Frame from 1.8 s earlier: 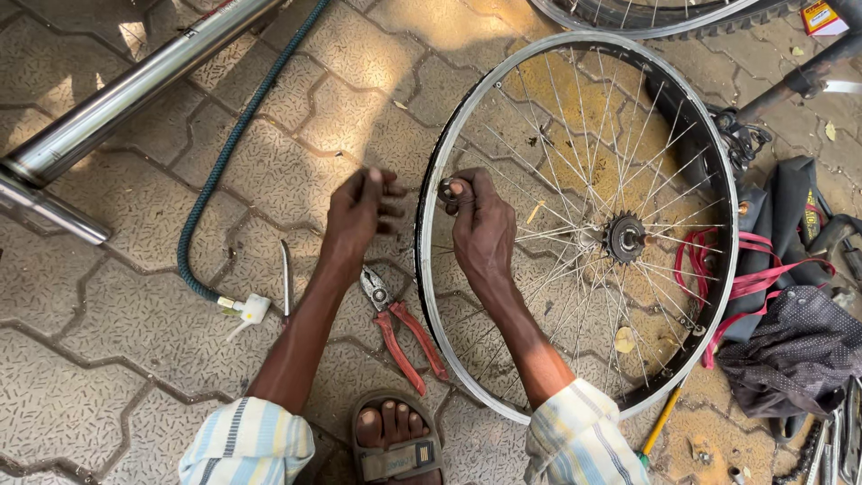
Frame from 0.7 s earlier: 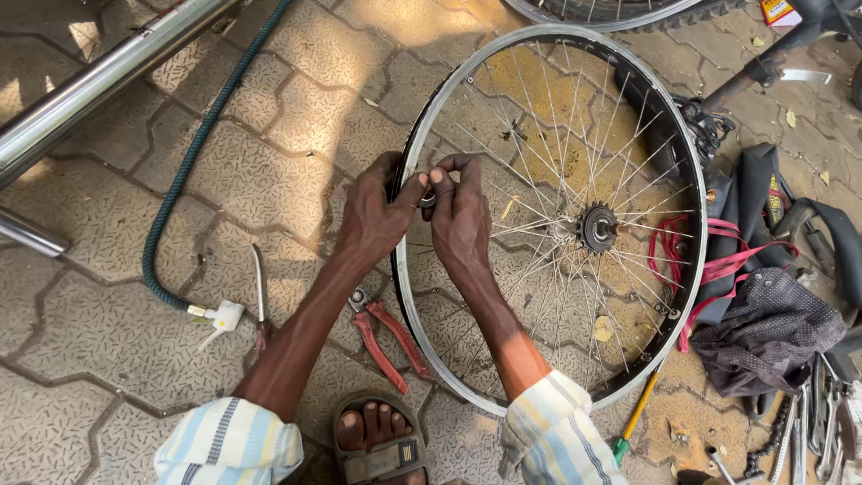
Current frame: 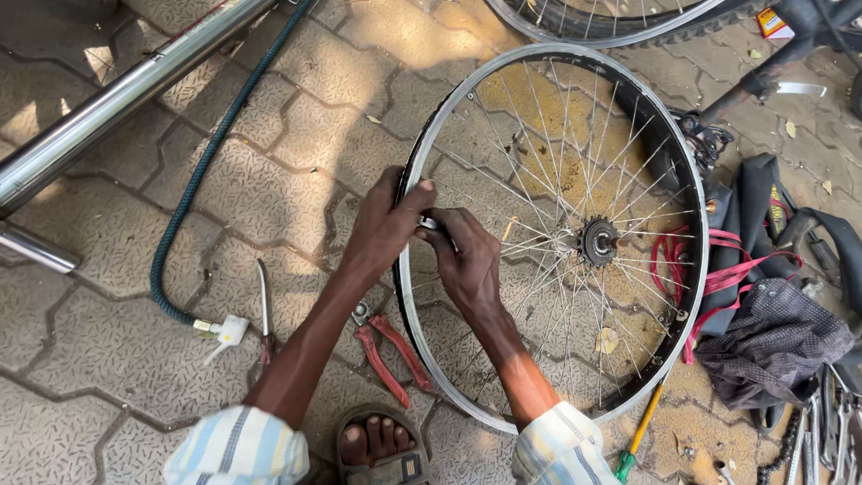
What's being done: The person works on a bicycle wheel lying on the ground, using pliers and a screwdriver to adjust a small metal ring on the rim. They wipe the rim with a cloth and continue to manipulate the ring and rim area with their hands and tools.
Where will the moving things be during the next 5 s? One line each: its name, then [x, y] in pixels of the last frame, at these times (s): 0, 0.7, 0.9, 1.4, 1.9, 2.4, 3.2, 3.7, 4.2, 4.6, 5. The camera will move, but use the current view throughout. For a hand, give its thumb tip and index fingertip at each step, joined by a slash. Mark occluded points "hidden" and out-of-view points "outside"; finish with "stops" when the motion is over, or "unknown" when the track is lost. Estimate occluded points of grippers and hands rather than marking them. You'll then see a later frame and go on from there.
silver spoked bicycle wheel without tire: [554, 240] [553, 238] [554, 239] [553, 241] [557, 237] [556, 238] [553, 238] [557, 236] [559, 244] [532, 240] [549, 248]
small metal ring spoke key: [428, 222] [423, 219] [424, 219] [428, 213] hidden hidden [425, 202] [425, 208] [420, 212] [417, 214] [408, 216]
dark dotted cloth: [773, 345] [773, 345] [773, 345] [773, 345] [773, 345] [773, 345] [773, 345] [773, 345] [773, 345] [773, 345] [787, 332]
left hand: [427, 191]/[416, 188] [419, 203]/[406, 189] [422, 196]/[410, 200] [426, 190]/[402, 194] [430, 183]/[403, 186] [427, 158]/[422, 182] [415, 189]/[418, 179] [417, 192]/[406, 184] [414, 192]/[401, 175] [409, 208]/[407, 193] [365, 168]/[406, 176]
right hand: [427, 227]/[427, 210] [424, 201]/[417, 184] [431, 194]/[421, 190] [424, 232]/[434, 198] [440, 226]/[440, 187] [446, 213]/[440, 187] [437, 190]/[427, 194] [436, 181]/[434, 179] [425, 215]/[425, 178] [669, 260]/[685, 248] [779, 342]/[775, 339]

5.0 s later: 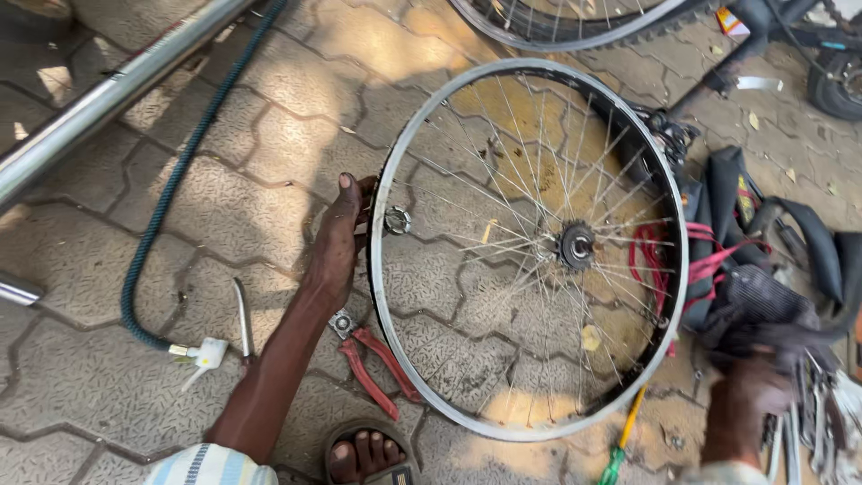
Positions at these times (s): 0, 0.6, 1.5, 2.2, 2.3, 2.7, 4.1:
dark dotted cloth: [761, 317] [506, 225] [525, 213] [677, 289] [631, 290] [439, 232] [431, 288]
left hand: [341, 179]/[384, 184] [554, 253]/[556, 247] [519, 241]/[538, 240] [359, 216]/[351, 209] [354, 226]/[345, 218] [396, 251]/[377, 212] [397, 221]/[390, 214]
right hand: [754, 326]/[750, 324] [555, 203]/[539, 198] [546, 267]/[565, 244] [738, 260]/[756, 263] [677, 253]/[697, 249] [407, 236]/[419, 214] [407, 246]/[409, 206]

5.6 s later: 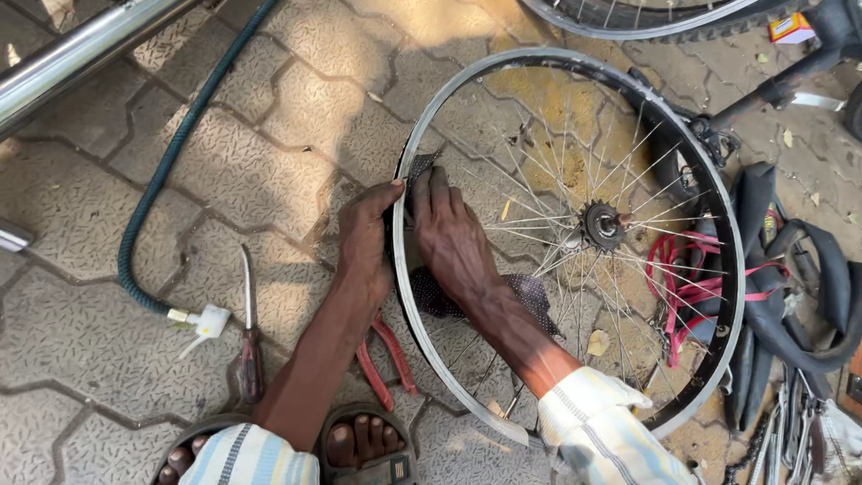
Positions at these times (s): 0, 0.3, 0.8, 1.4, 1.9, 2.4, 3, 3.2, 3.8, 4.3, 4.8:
silver spoked bicycle wheel without tire: [570, 248] [556, 222] [556, 232] stops
small metal ring spoke key: [416, 219] [416, 219] [416, 219] [416, 219] [416, 219] [416, 219] [423, 206] [422, 199] [428, 199] [435, 188] [435, 191]
dark dotted cloth: [465, 280] [445, 269] [453, 279] [460, 291] [525, 312] [412, 447] stops
screwdriver with dark red handle: [249, 326] [249, 326] [249, 326] [249, 326] [249, 326] [249, 326] [249, 326] [249, 326] [249, 326] [270, 268] [471, 304]
left hand: [396, 184]/[405, 183] [415, 172]/[418, 179] [429, 156]/[437, 166] [427, 199]/[403, 178] [423, 195]/[404, 182] [412, 173]/[409, 181] [413, 162]/[407, 170] [413, 177]/[409, 175] [431, 186]/[408, 166] [436, 181]/[416, 168] [433, 181]/[409, 156]
right hand: [433, 212]/[430, 170] [442, 198]/[450, 150] [437, 223]/[449, 197] [443, 196]/[432, 190] [550, 281]/[538, 260] [448, 244]/[448, 222] [416, 216]/[420, 180] [427, 201]/[425, 180] [450, 198]/[457, 182] [254, 368]/[256, 337] [472, 320]/[481, 299]

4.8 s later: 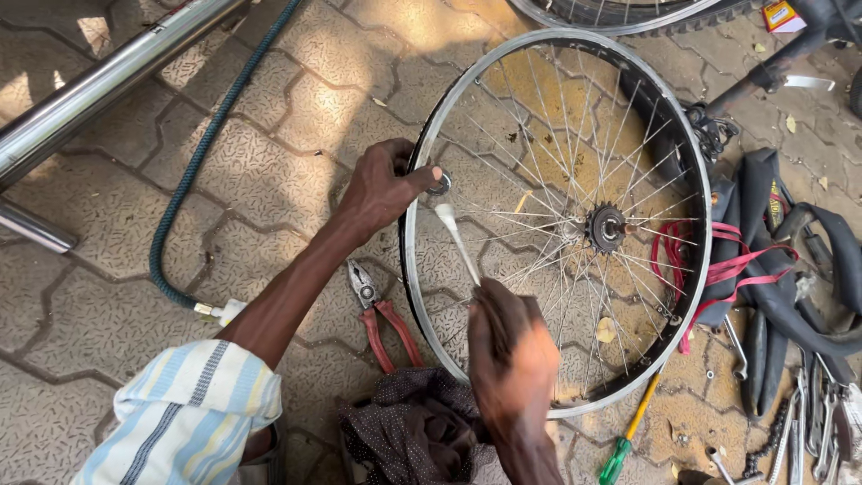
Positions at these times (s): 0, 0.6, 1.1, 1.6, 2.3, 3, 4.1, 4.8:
screwdriver with dark red handle: [471, 272] [445, 235] [467, 167] [470, 138] [475, 136] [471, 131] [475, 118] [472, 122]
yellow screwdriver with green handle: [629, 434] [629, 434] [629, 434] [629, 434] [629, 434] [625, 435] [600, 319] [515, 224]
left hand: [438, 178]/[414, 157] [439, 184]/[416, 162] [436, 179]/[418, 160] [433, 173]/[428, 182] [469, 155]/[426, 137] [464, 132]/[426, 126] [473, 123]/[438, 118] [477, 129]/[443, 124]
right hand: [479, 306]/[487, 286] [457, 282]/[437, 252] [512, 158]/[535, 132] [498, 87]/[504, 81] [481, 116]/[505, 91] [602, 439]/[625, 444] [612, 382]/[624, 361] [509, 294]/[501, 256]

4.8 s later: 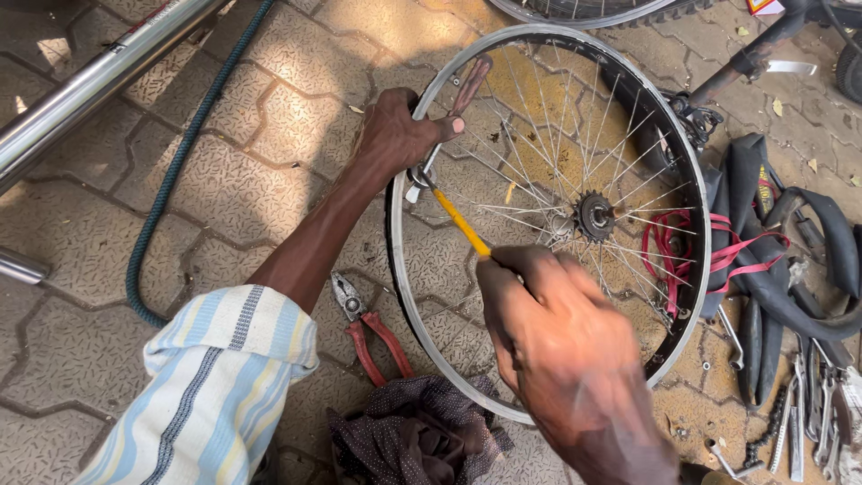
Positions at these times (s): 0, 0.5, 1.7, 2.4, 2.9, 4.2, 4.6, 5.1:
silver spoked bicycle wheel without tire: [550, 224] [548, 225] [558, 232] [569, 229] [562, 226] stops
screwdriver with dark red handle: [446, 129] [443, 140] [447, 158] [460, 163] [524, 129] [457, 296] [445, 281] [446, 265]
yellow screwdriver with green handle: [478, 245] [461, 114] [462, 104] [481, 105] [454, 91] [464, 90] [469, 87] [497, 80]
left hand: [458, 131]/[425, 127] [446, 145]/[414, 129] [454, 146]/[411, 150] [472, 149]/[418, 142] [457, 144]/[420, 135] [459, 135]/[419, 123] [463, 133]/[423, 121] [484, 124]/[433, 102]
right hand: [491, 304]/[480, 266] [472, 53]/[511, 22] [476, 11]/[478, 38] [495, 12]/[529, 8] [590, 46]/[589, 44] [475, 322]/[465, 308] [465, 302]/[442, 291] [446, 294]/[444, 271]

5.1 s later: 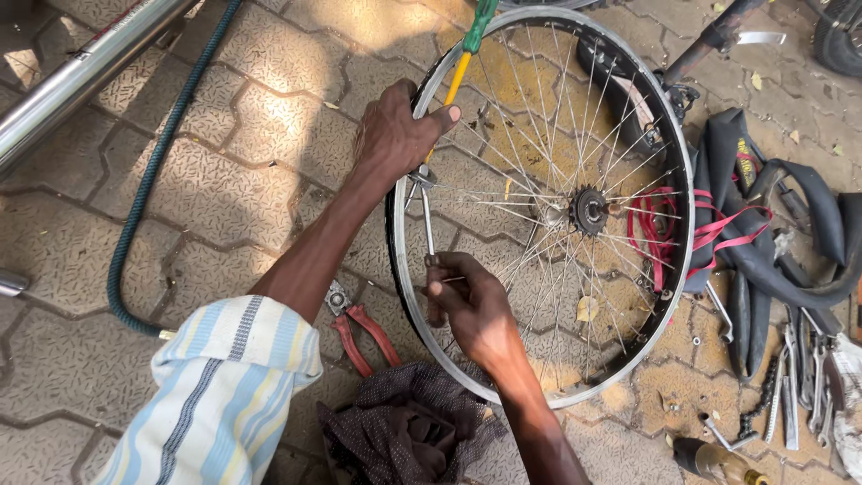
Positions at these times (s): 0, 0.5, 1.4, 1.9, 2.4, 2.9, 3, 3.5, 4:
silver spoked bicycle wheel without tire: [541, 206] [541, 207] [546, 214] [546, 219] [546, 218] [544, 229] stops
screwdriver with dark red handle: [431, 256] [427, 247] [437, 250] [436, 256] [440, 236] [499, 222] [505, 228] [466, 285] [420, 292]
yellow screwdriver with green handle: [462, 65] [462, 65] [454, 68] [447, 72] [413, 304] [413, 304] [413, 304] [413, 304] [389, 298]
left hand: [462, 113]/[411, 94] [455, 115]/[418, 114] [458, 118]/[423, 120] [455, 132]/[409, 125] [402, 189]/[408, 198] [404, 196]/[410, 200] [399, 191]/[405, 194] [396, 197]/[410, 210] [394, 193]/[411, 209]
right hand: [433, 284]/[430, 262] [433, 260]/[432, 230] [433, 265]/[438, 238] [437, 283]/[443, 263] [438, 264]/[445, 235] [489, 213]/[493, 215] [493, 226]/[500, 221] [467, 323]/[473, 282] [433, 367]/[404, 349]

